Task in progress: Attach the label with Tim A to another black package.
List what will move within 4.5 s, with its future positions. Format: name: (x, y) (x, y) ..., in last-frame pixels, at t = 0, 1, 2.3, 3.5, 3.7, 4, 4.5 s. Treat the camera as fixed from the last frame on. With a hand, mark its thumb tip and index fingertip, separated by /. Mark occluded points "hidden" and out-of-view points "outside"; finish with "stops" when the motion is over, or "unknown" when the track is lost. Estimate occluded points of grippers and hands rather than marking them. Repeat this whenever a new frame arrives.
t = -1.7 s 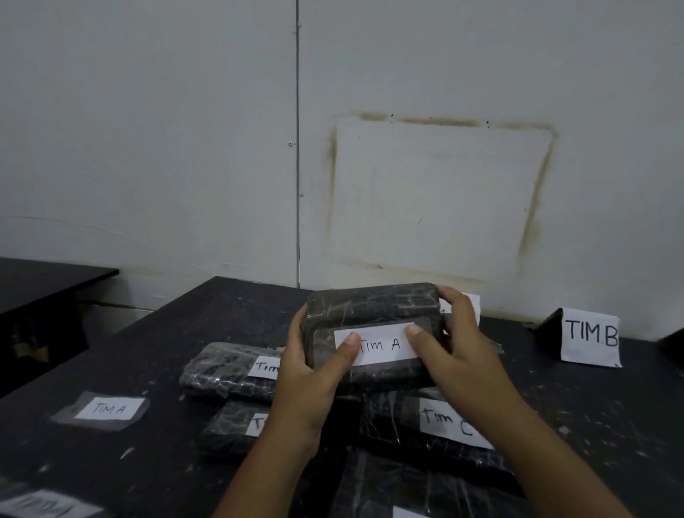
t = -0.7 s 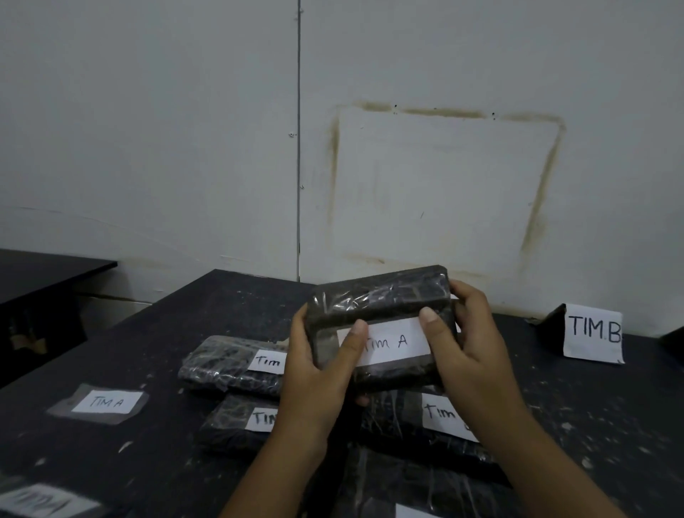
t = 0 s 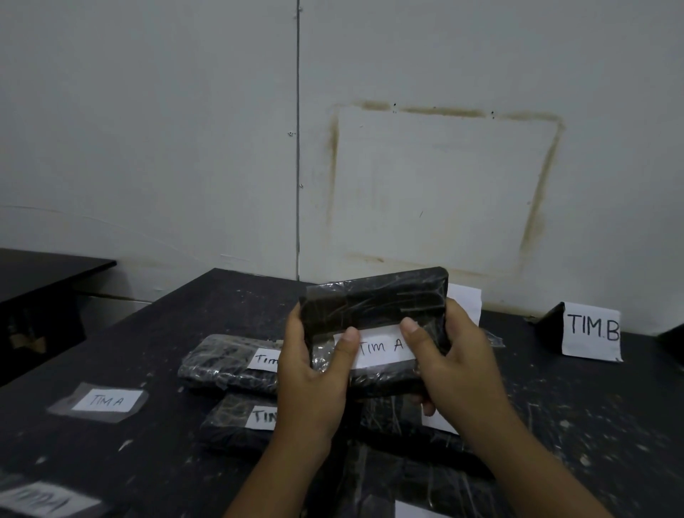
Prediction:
thick black package labeled Tim A: (375, 332) (380, 331) (379, 337) (385, 335) (384, 336) (378, 338) (390, 335)
left hand: (355, 331)/(329, 293) (344, 325)/(330, 294) (372, 330)/(336, 299) (369, 360)/(342, 303) (352, 352)/(343, 304) (360, 333)/(336, 302) (343, 346)/(351, 308)
right hand: (401, 318)/(403, 311) (412, 341)/(400, 284) (423, 311)/(406, 316) (406, 323)/(411, 309) (418, 315)/(410, 309) (369, 360)/(405, 305) (432, 309)/(419, 310)

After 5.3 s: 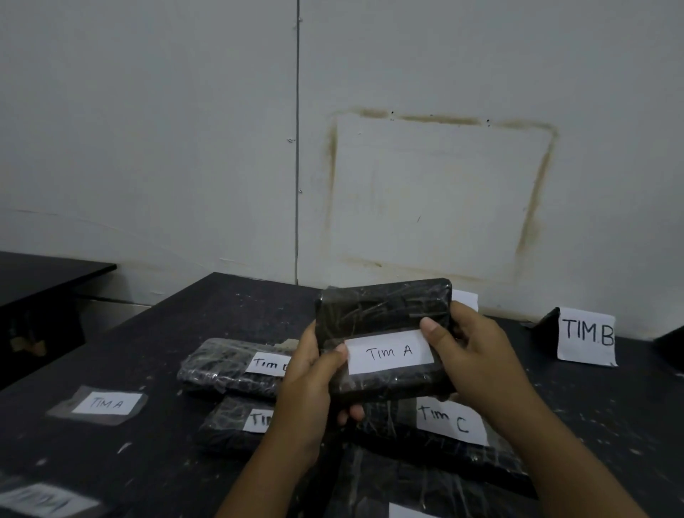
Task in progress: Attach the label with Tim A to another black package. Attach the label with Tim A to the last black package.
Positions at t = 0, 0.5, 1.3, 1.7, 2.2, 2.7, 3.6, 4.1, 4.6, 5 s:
thick black package labeled Tim A: (385, 341) (377, 344) (379, 347) (375, 346) (366, 352) (260, 339) (127, 418) (104, 451) (89, 455) (89, 455)
left hand: (339, 349)/(348, 319) (362, 343)/(340, 319) (344, 334)/(341, 324) (334, 324)/(339, 319) (333, 351)/(317, 314) (201, 329)/(205, 322) (74, 417)/(93, 369) (54, 438)/(77, 415) (89, 382)/(100, 372) (89, 395)/(118, 376)
right hand: (423, 319)/(412, 322) (385, 352)/(401, 318) (401, 327)/(406, 327) (401, 322)/(401, 331) (394, 349)/(387, 339) (285, 340)/(286, 336) (139, 422)/(176, 366) (112, 420)/(172, 406) (128, 393)/(135, 393) (132, 389)/(151, 383)

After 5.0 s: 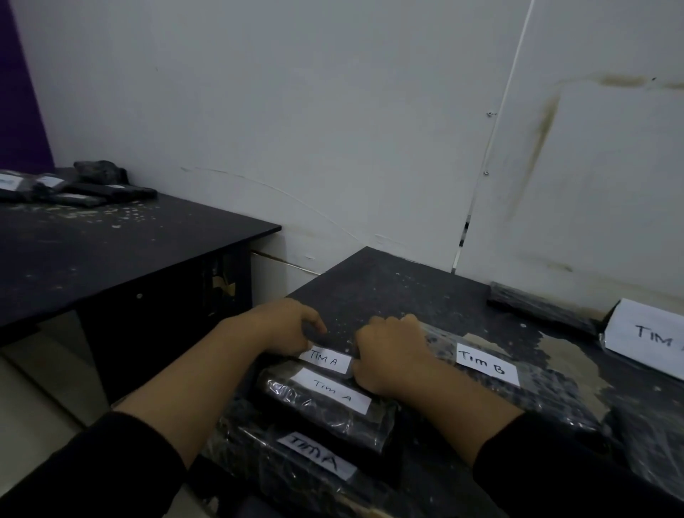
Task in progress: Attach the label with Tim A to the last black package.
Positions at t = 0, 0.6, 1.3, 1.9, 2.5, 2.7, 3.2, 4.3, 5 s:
white Tim A label with clear tape: (326, 359) (329, 360) (314, 348) (368, 288) (600, 265) (608, 286) (571, 298) outside outside
flat black wrapped package: (545, 311) (545, 311) (545, 311) (545, 311) (545, 311) (545, 311) (537, 303) outside outside
left hand: (308, 346)/(327, 334) (322, 351)/(338, 338) (308, 339)/(311, 332) (344, 273)/(363, 249) (478, 283)/(473, 246) (508, 287)/(490, 257) (508, 297)/(491, 287) (639, 306)/outside outside
right hand: (350, 352)/(361, 349) (342, 354)/(349, 346) (325, 327)/(340, 336) (376, 279)/(388, 286) (612, 275)/(614, 279) (620, 302)/(619, 308) (580, 309)/(582, 314) outside outside

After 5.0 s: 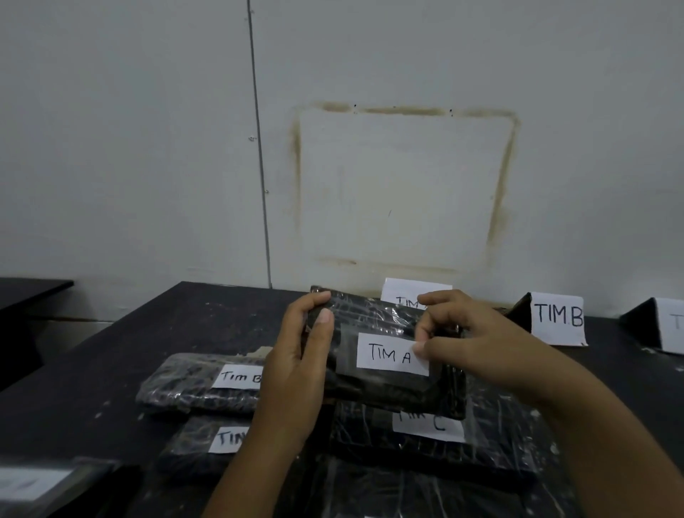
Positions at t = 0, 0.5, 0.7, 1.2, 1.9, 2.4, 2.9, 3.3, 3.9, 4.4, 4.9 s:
white Tim A label with clear tape: (392, 355) (388, 354) (389, 354) (377, 340) (367, 343) (368, 340) (369, 338) (372, 334) (382, 336) (392, 336) (372, 335)
flat black wrapped package: (385, 352) (383, 354) (384, 353) (369, 342) (358, 338) (360, 337) (361, 339) (365, 334) (371, 337) (374, 338) (360, 337)
left hand: (328, 309)/(335, 291) (357, 344)/(335, 297) (355, 346)/(336, 300) (342, 339)/(320, 298) (347, 326)/(309, 316) (322, 324)/(316, 322) (345, 351)/(313, 318) (370, 351)/(321, 312) (337, 359)/(322, 310) (347, 360)/(341, 311) (373, 347)/(307, 307)
right hand: (408, 347)/(420, 355) (404, 346)/(412, 352) (404, 345)/(411, 350) (396, 329)/(417, 302) (361, 328)/(432, 260) (407, 307)/(427, 267) (376, 351)/(426, 268) (383, 333)/(436, 259) (386, 350)/(436, 263) (364, 359)/(449, 254) (372, 335)/(428, 248)

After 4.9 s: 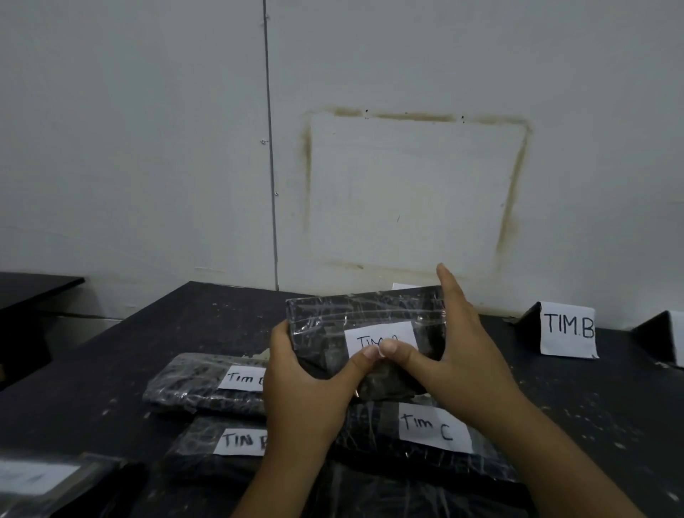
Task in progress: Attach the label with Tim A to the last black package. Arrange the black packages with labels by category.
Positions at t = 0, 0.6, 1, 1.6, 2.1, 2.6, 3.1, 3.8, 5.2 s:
white Tim A label with clear tape: (381, 341) (395, 346) (379, 344) (368, 348) (368, 351) (383, 350) (373, 350) (286, 323) (38, 404)
flat black wrapped package: (369, 342) (381, 347) (370, 345) (362, 348) (366, 352) (371, 352) (365, 351) (287, 328) (35, 414)
left hand: (382, 353)/(316, 310) (372, 352)/(338, 333) (338, 335)/(325, 324) (355, 337)/(313, 331) (307, 328)/(315, 329) (356, 330)/(328, 324) (320, 329)/(321, 331) (243, 304)/(210, 286) (1, 373)/outside
right hand: (381, 340)/(439, 255) (426, 309)/(448, 274) (390, 329)/(433, 268) (409, 321)/(416, 281) (386, 324)/(426, 283) (377, 336)/(430, 283) (411, 314)/(421, 280) (345, 338)/(366, 285) (76, 396)/(121, 355)

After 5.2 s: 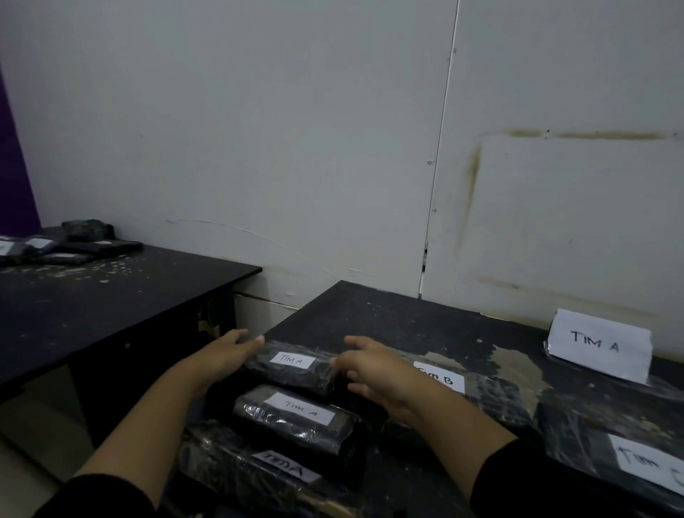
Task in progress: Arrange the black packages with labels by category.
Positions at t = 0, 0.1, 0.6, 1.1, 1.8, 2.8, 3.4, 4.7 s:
slim black package labeled Tim C: (625, 459) (625, 459) (625, 459) (644, 471) outside outside outside outside
left hand: (265, 334)/(251, 327) (273, 331)/(258, 320) (480, 410)/(474, 356) outside/(581, 462) outside outside outside outside
right hand: (328, 361)/(339, 336) (340, 352)/(345, 332) (534, 366)/(525, 354) outside/(669, 416) outside outside outside outside

